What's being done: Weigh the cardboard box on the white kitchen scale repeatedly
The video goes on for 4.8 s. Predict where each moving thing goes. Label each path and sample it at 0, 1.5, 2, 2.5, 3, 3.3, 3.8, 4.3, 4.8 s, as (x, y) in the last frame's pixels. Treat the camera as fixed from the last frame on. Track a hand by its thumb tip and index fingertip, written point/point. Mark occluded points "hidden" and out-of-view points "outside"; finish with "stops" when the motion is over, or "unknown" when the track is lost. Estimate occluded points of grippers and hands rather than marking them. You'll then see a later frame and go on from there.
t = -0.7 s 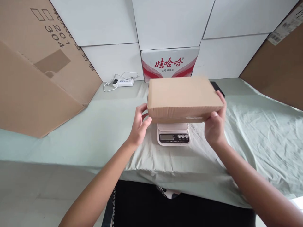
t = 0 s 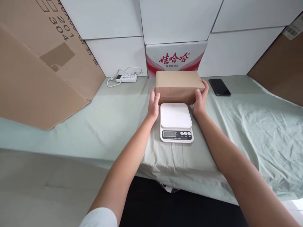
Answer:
small brown cardboard box: (179, 86) (179, 83) (189, 91) (186, 99) stops
right hand: (196, 90)/(201, 80) (197, 90)/(196, 81) (206, 116)/(212, 95) (204, 121)/(213, 97) (204, 121)/(213, 98) (214, 119)/(221, 98) (221, 113)/(222, 96) (224, 112)/(215, 97) (216, 113)/(215, 98)

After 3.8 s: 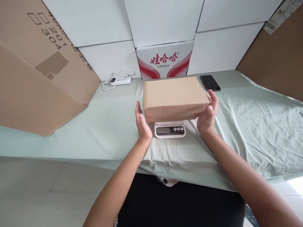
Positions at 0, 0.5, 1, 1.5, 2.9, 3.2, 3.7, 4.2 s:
small brown cardboard box: (174, 99) (174, 99) (175, 98) (179, 70) (166, 86) (166, 86) (166, 86) (170, 81)
left hand: (139, 113)/(138, 100) (138, 111)/(138, 100) (143, 113)/(148, 100) (135, 86)/(141, 76) (136, 88)/(146, 84) (138, 89)/(147, 86) (137, 90)/(148, 89) (133, 101)/(145, 92)
right hand: (207, 107)/(208, 91) (209, 105)/(203, 93) (203, 108)/(202, 94) (201, 87)/(211, 62) (189, 85)/(182, 82) stops

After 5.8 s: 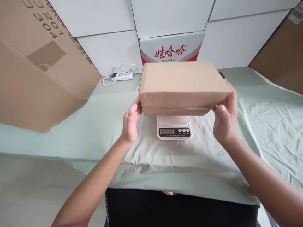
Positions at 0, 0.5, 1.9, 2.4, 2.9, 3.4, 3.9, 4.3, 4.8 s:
small brown cardboard box: (182, 88) (173, 79) (171, 83) (171, 83) (171, 82) (180, 88) (180, 96) stops
left hand: (130, 108)/(145, 94) (142, 85)/(150, 84) unknown
right hand: (213, 108)/(218, 80) (192, 87)/(193, 73) (193, 88)/(189, 80) (193, 88)/(190, 80) (192, 88)/(189, 77) (204, 111)/(220, 82) (202, 113)/(214, 92) (202, 112)/(213, 92) (206, 111)/(214, 92)

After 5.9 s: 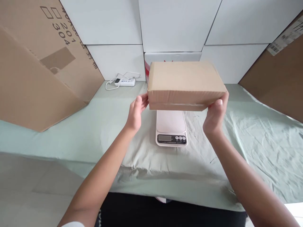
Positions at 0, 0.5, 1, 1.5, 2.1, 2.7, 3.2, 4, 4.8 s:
small brown cardboard box: (185, 85) (175, 93) (174, 93) (174, 93) (175, 92) (174, 92) (174, 93) (180, 108) (180, 107)
left hand: (138, 94)/(151, 92) (148, 95)/(155, 95) (146, 95)/(155, 95) (148, 95)/(153, 95) (148, 95)/(154, 96) (148, 96)/(153, 96) (149, 96)/(154, 96) (147, 120)/(151, 110) (147, 121)/(148, 108)
right hand: (214, 101)/(212, 85) (191, 100)/(193, 92) (195, 98)/(191, 92) (195, 98)/(190, 93) (192, 100)/(191, 95) (190, 101)/(190, 94) (190, 100)/(191, 93) (195, 124)/(209, 107) (209, 121)/(220, 106)

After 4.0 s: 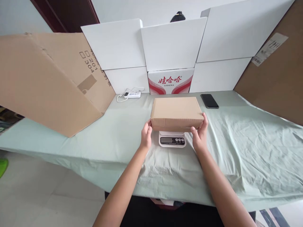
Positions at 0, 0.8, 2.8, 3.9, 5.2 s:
small brown cardboard box: (177, 114) (177, 114) (172, 102) stops
left hand: (151, 125)/(154, 117) (151, 125)/(152, 116) (153, 105)/(157, 104) (152, 105)/(155, 104) (149, 104)/(156, 104)
right hand: (190, 127)/(201, 113) (201, 124)/(210, 111) (185, 108)/(190, 97) (187, 108)/(191, 97) (186, 107)/(186, 99)

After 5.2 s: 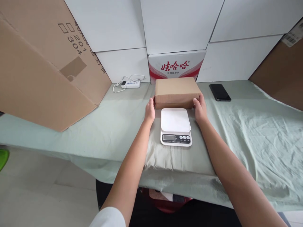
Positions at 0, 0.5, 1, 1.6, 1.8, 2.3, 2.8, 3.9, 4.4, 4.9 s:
small brown cardboard box: (177, 93) (177, 92) (181, 87) (184, 106) stops
left hand: (150, 95)/(157, 95) (150, 96)/(157, 94) (154, 99)/(158, 93) (152, 123)/(156, 110) (151, 123)/(156, 110) (151, 122)/(156, 111) (151, 122)/(156, 110) (145, 121)/(149, 109) stops
right hand: (193, 99)/(193, 89) (190, 99)/(194, 89) (194, 102)/(202, 84) (200, 121)/(215, 103) (202, 122)/(214, 104) (202, 121)/(213, 103) (203, 121)/(212, 104) (214, 122)/(224, 103) (213, 122)/(221, 103) (214, 122)/(220, 104)

